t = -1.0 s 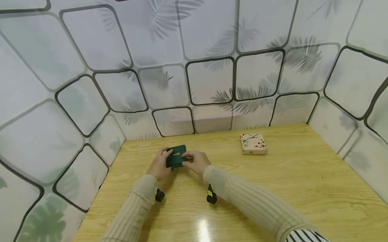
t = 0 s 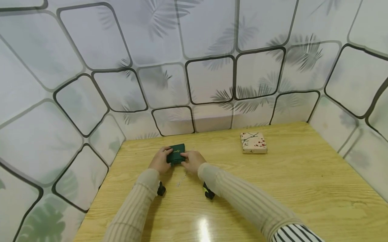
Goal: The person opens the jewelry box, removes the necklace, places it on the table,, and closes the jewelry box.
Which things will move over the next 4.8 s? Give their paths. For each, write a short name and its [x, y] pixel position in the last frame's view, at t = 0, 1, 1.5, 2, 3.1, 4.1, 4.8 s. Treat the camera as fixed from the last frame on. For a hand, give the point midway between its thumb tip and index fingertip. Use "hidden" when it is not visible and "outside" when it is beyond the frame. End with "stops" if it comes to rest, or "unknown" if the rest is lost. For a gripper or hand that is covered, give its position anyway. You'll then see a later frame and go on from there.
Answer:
left hand: [173, 156] [177, 157] [175, 156] [175, 156] [177, 156] [193, 154] [204, 153]
right hand: [180, 158] [181, 160] [182, 160] [181, 160] [211, 150] [251, 131] [260, 130]

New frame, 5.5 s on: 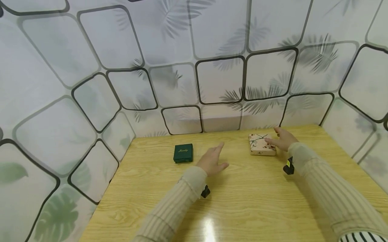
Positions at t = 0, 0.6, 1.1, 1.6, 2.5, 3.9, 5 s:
cream floral box lid: [262, 144] [261, 144] [259, 144] [255, 147] [248, 156] [241, 165] [227, 166]
left hand: [226, 153] [237, 155] [240, 158] [242, 160] [240, 163] [235, 166] [220, 168]
right hand: [269, 133] [262, 136] [259, 137] [255, 140] [248, 150] [240, 157] [237, 161]

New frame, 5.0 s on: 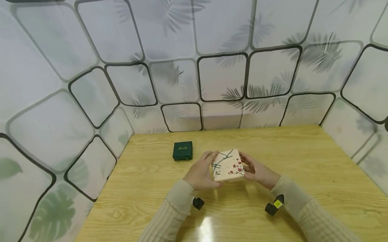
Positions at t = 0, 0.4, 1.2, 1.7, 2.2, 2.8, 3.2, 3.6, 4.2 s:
right hand: [238, 160] [236, 166] stops

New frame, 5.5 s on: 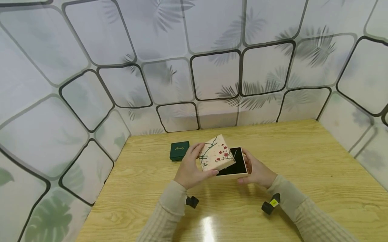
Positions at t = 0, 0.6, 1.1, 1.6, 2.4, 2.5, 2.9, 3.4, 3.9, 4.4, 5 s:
cream floral box lid: [216, 154] [195, 149] [173, 149] [157, 158] [155, 165] stops
cream jewelry box base with black lining: [233, 163] [232, 161] [234, 160] [233, 160] [234, 160] [233, 160] [232, 161] [229, 165] [226, 170] [226, 171] [224, 174]
silver pendant necklace: [234, 155] [228, 162] [229, 160] [229, 160] [229, 160] [229, 161] [228, 163] [225, 167] [222, 172] [222, 174] [221, 176]
left hand: [212, 155] [191, 151] [170, 150] [153, 158] [152, 166] [151, 164] [168, 153] [204, 167] [215, 172] stops
right hand: [237, 163] [240, 161] [241, 159] [240, 159] [241, 160] [240, 160] [240, 161] [236, 164] [233, 169] stops

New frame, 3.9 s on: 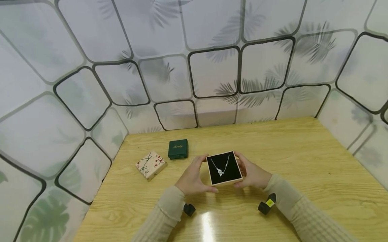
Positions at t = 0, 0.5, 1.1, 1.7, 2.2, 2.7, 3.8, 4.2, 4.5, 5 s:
cream jewelry box base with black lining: [224, 169] [224, 170] [223, 172] [222, 175] [222, 176] hidden [222, 177] stops
right hand: [232, 167] [231, 169] [233, 169] [232, 168] [221, 168] [214, 176] [219, 173] [222, 164] [221, 160] [217, 164]

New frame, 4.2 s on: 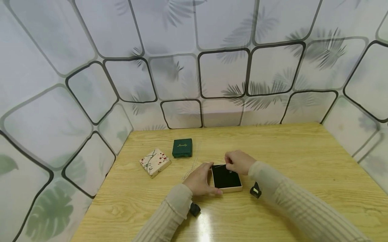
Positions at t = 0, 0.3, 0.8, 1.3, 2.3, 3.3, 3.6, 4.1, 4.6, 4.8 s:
silver pendant necklace: [229, 169] [230, 169] [229, 169] [221, 166] [220, 168] [219, 167] stops
right hand: [227, 165] [225, 161] [222, 164] [220, 165] [218, 171] [218, 167] [219, 166] stops

